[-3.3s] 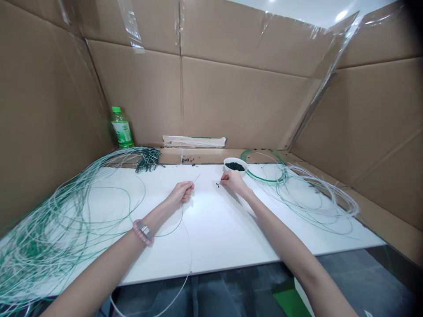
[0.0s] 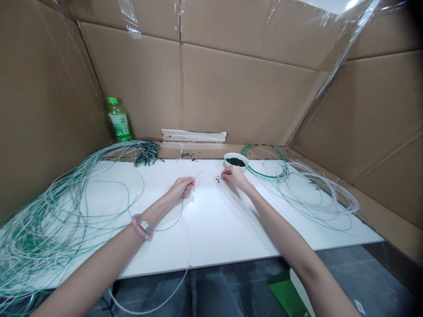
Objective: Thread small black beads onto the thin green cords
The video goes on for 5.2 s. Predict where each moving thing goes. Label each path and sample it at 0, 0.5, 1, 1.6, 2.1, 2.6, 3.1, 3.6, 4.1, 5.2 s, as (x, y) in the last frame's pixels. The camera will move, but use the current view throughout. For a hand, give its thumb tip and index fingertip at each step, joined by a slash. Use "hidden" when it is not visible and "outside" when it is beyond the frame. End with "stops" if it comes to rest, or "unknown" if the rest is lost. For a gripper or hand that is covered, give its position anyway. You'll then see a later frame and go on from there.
right hand: (219, 175)/(219, 174) (219, 175)/(220, 174) (220, 176)/(222, 176) (220, 176)/(222, 176) (226, 171)/(227, 172) (226, 176)/(228, 176) (225, 180)/(228, 182) (224, 182)/(228, 183) (228, 179)/(230, 178) (230, 178)/(231, 176)

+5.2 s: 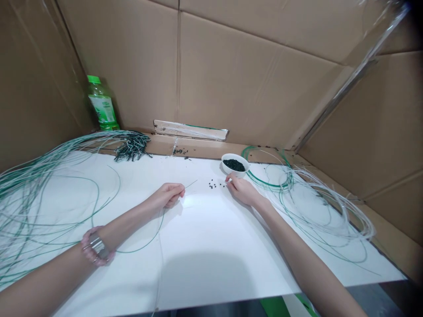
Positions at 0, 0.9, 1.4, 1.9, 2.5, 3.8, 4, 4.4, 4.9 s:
right hand: (226, 183)/(227, 181) (218, 184)/(218, 181) (236, 182)/(236, 183) (230, 185)/(231, 186) (209, 186)/(207, 184) (218, 186)/(218, 183) (214, 188)/(215, 185) stops

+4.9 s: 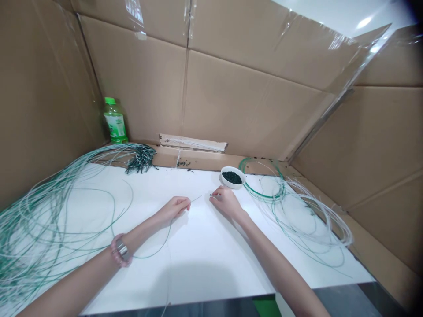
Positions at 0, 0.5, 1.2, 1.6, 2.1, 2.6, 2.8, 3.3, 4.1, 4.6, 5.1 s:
small cluster of black beads: (214, 195) (222, 195) stops
right hand: (211, 196)/(213, 194) (215, 195)/(216, 192) (217, 195)/(218, 193) (204, 200)/(203, 196) (231, 178)/(232, 175) (225, 174)/(225, 172) (225, 175)/(225, 173) (215, 190)/(216, 187) (216, 189)/(217, 187) (218, 190)/(219, 188) (220, 190)/(221, 189)

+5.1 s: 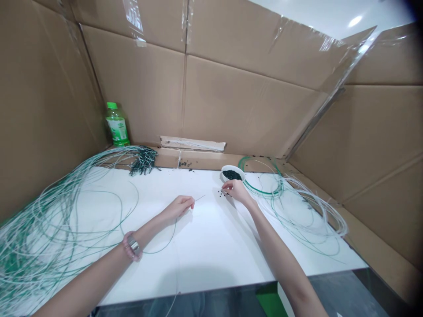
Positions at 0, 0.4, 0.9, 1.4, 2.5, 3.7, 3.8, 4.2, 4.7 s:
thin green and white cord: (175, 232) (175, 231) (174, 231) (175, 232) (176, 235) (178, 226) (176, 221) (168, 216) (173, 214)
small black bead: hidden hidden hidden hidden hidden hidden hidden (187, 147) (186, 155)
left hand: (196, 199)/(191, 209) (196, 198)/(191, 209) (196, 198)/(191, 209) (195, 198)/(192, 209) (191, 190)/(192, 199) (193, 172)/(192, 173) (194, 160)/(192, 160) (187, 149)/(187, 152) (183, 157)/(184, 156)
right hand: (221, 188)/(222, 187) (222, 189)/(223, 189) (233, 173)/(234, 171) (227, 174)/(228, 172) (190, 187)/(186, 188) (203, 168)/(202, 164) (200, 158)/(200, 161) (192, 148)/(192, 155) (191, 161)/(189, 166)

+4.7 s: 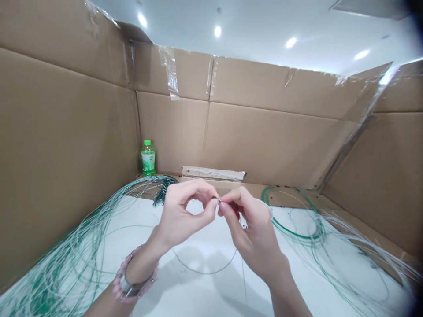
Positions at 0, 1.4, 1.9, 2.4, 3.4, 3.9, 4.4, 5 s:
thin green and white cord: (208, 273) (227, 284) (229, 285) (226, 299) (222, 314) (221, 307) (220, 304) (219, 304)
small black bead: (217, 200) (228, 206) (229, 208) (228, 207) (227, 207) (223, 203) (225, 205) (226, 205)
left hand: (214, 200)/(216, 202) (231, 210)/(226, 207) (231, 209)/(229, 206) (230, 215)/(227, 211) (229, 210)/(229, 208) (221, 204)/(223, 205) (226, 206)/(225, 208) (228, 208)/(230, 208)
right hand: (222, 206)/(222, 212) (235, 218)/(234, 222) (235, 218)/(234, 224) (234, 214)/(234, 221) (230, 214)/(229, 216) (239, 212)/(235, 211) (241, 215)/(236, 220) (239, 215)/(234, 221)

